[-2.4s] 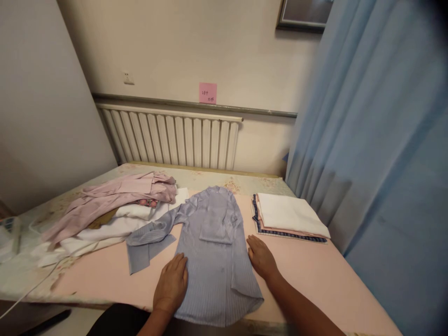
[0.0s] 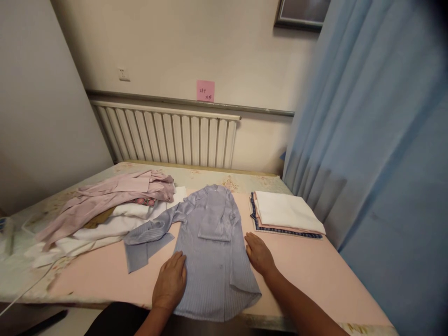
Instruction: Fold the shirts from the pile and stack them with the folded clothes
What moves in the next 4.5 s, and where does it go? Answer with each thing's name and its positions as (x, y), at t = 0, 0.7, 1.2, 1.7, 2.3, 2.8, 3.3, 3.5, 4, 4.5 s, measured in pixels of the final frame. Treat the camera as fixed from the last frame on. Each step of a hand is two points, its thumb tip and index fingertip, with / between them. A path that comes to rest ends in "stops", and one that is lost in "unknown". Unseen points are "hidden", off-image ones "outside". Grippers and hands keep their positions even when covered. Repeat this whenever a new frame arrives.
left hand: (183, 266)/(186, 256) (183, 265)/(186, 256) (184, 265)/(186, 255) (184, 265)/(187, 255) (184, 265)/(187, 255) (184, 265)/(188, 256) (183, 267)/(187, 257) (179, 267)/(181, 256) (165, 276)/(166, 264) (160, 281)/(161, 272)
right hand: (251, 246)/(244, 237) (235, 255)/(234, 241) (226, 285)/(227, 261) (255, 302)/(248, 283) (259, 284)/(256, 277) (263, 290)/(257, 271) (240, 267)/(236, 253) (235, 272)/(233, 257) stops

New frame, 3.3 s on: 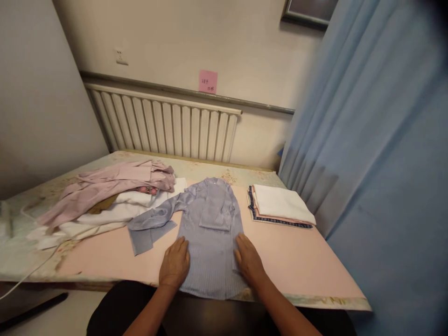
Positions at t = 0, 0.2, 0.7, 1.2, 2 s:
left hand: (186, 251)/(189, 242) (182, 251)/(183, 241) (169, 259)/(169, 248) (165, 263)/(165, 255) (195, 229)/(196, 218)

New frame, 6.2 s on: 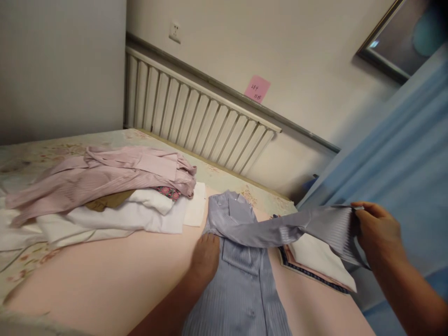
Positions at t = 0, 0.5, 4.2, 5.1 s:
light blue striped shirt: (236, 269) (238, 269) (244, 260) (244, 265)
left hand: (215, 247)/(217, 245) (202, 273)/(203, 269) unknown

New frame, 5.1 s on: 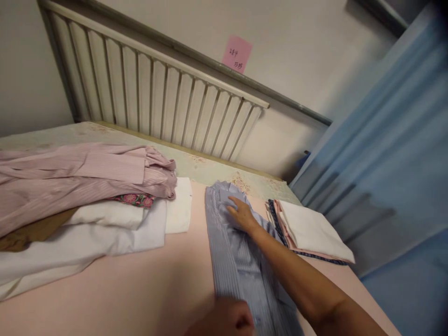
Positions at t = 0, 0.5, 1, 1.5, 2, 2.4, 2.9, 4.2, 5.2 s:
light blue striped shirt: (242, 270) (251, 272) (254, 280) (256, 284) (253, 279) (251, 275) (251, 274) (257, 291) (257, 287)
left hand: (245, 318)/(247, 326) (232, 283)/(236, 290) (232, 283)/(234, 290) (231, 286)/(236, 288) (226, 281)/(231, 283) (226, 281)/(231, 284) (227, 279)/(231, 282) (225, 279)/(230, 282) (226, 281)/(237, 268)
right hand: (229, 207)/(227, 197) (297, 288)/(289, 277) (285, 321)/(274, 309) outside (290, 304)/(283, 287) (281, 295)/(284, 277) (290, 287)/(283, 278) (421, 275)/(394, 268) (395, 294)/(377, 289)

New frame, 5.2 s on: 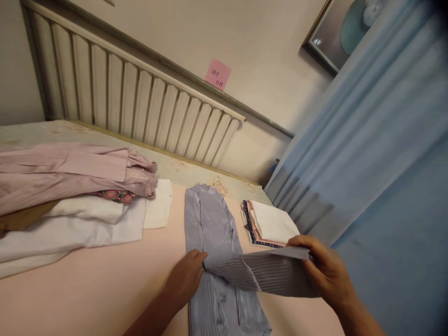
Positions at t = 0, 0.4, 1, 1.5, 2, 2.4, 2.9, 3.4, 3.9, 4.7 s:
light blue striped shirt: (218, 260) (219, 258) (214, 248) stops
left hand: (198, 267)/(208, 257) (202, 271)/(207, 271) (206, 267)/(206, 275) (207, 261)/(204, 258) (209, 259)/(204, 257) (208, 259)/(204, 257) (206, 257)/(203, 256) (208, 260)/(206, 250) (206, 261)/(204, 254) (206, 261)/(204, 255)
right hand: (299, 249)/(291, 247) (281, 223)/(272, 224) (248, 194)/(244, 194) (215, 196)/(214, 187) (205, 226)/(205, 214) stops

